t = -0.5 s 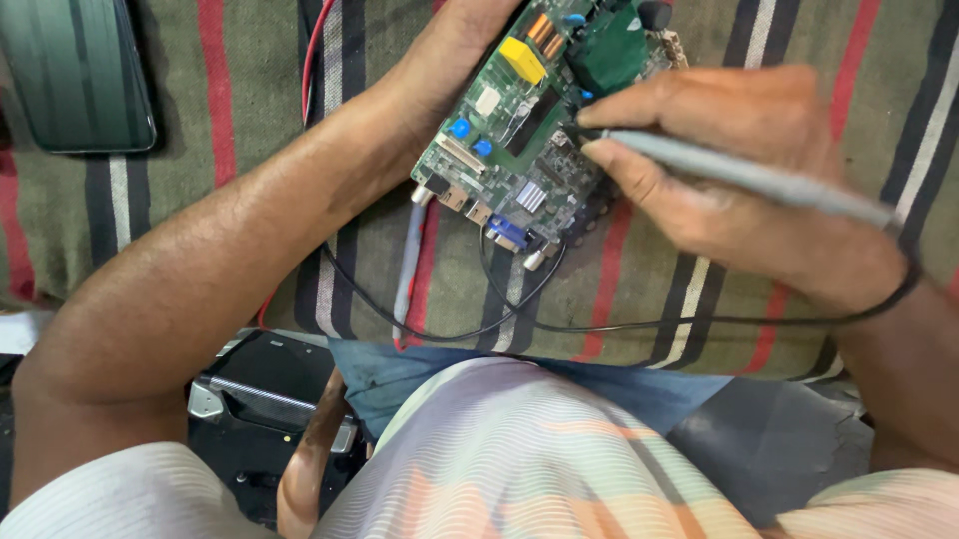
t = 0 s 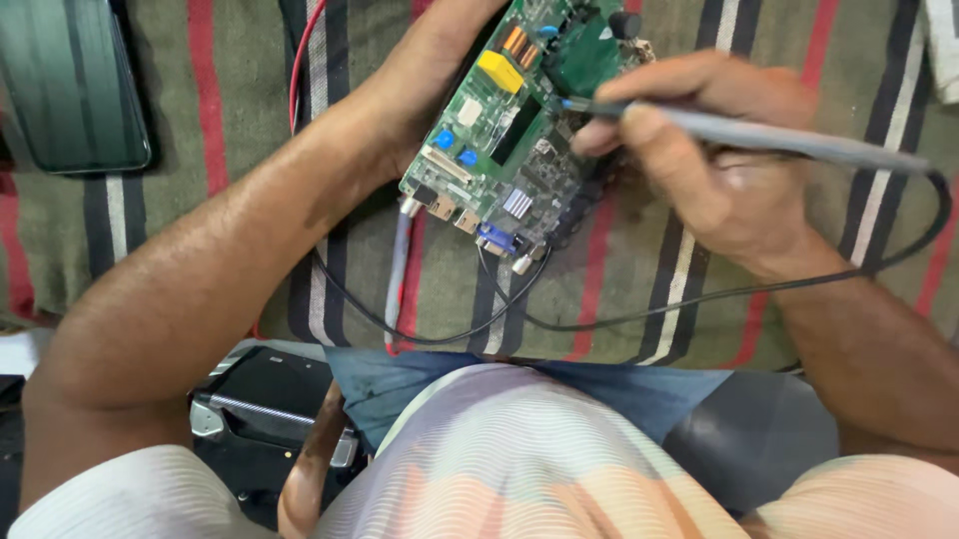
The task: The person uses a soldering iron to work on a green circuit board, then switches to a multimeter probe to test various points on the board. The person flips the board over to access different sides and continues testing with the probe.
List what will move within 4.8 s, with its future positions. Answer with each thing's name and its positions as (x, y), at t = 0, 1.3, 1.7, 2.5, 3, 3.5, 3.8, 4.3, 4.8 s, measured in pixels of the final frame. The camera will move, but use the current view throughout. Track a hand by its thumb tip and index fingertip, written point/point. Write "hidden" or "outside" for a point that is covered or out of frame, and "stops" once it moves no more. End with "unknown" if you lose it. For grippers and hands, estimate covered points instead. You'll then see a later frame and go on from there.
green circuit board: hidden (589, 148) (595, 187) (565, 186) (581, 154) (622, 106) (618, 107) (616, 131) (577, 141)
gray multimeter probe with black lead: (742, 135) (806, 94) (822, 125) (780, 133) (802, 112) (878, 97) (863, 106) (818, 114) (800, 118)
black plastic sheet: hidden (429, 32) (381, 177) (199, 366) (268, 232) (284, 109) stops
right hand: (653, 100)/(632, 91) (703, 40)/(692, 14) (714, 78)/(700, 50) (692, 61)/(668, 45) (717, 42)/(692, 29) (798, 6)/outside (793, 8)/outside (728, 48)/(710, 18) (716, 54)/(703, 18)

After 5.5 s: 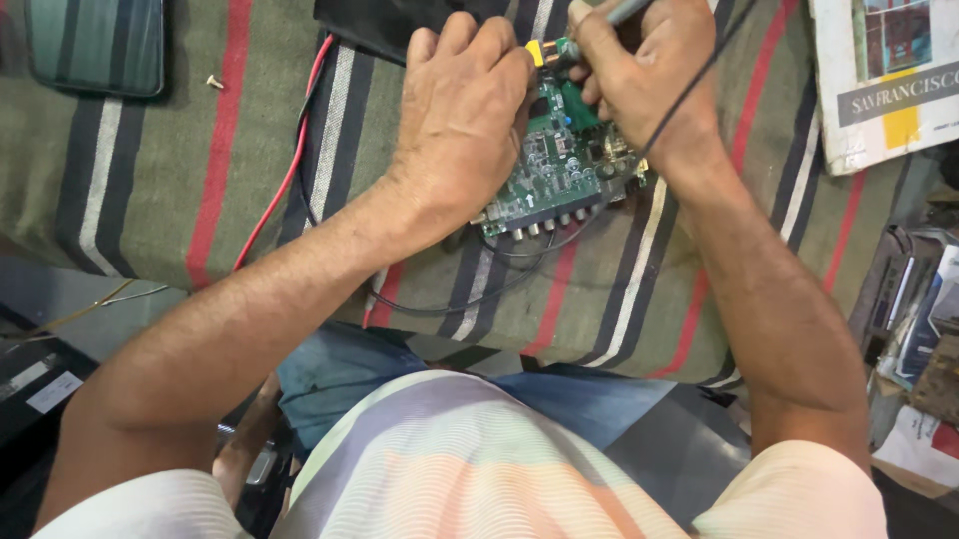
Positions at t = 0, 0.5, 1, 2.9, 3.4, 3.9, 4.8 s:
green circuit board: (557, 147) (560, 148) (561, 149) (537, 146) (537, 146) (537, 146) (568, 152)
gray multimeter probe with black lead: (617, 15) (571, 50) (603, 37) (740, 174) (735, 192) (751, 185) (751, 185)
yellow soldering iron: hidden hidden hidden hidden hidden outside (686, 173)
left hand: (519, 96)/(523, 83) (513, 103)/(525, 82) (528, 95)/(523, 83) outside unknown
right hand: (579, 8)/(579, 38) (577, 7)/(579, 36) outside/(594, 32) (752, 170)/(730, 126) (759, 150)/(752, 113) (532, 215)/(598, 165) (652, 153)/(659, 134)

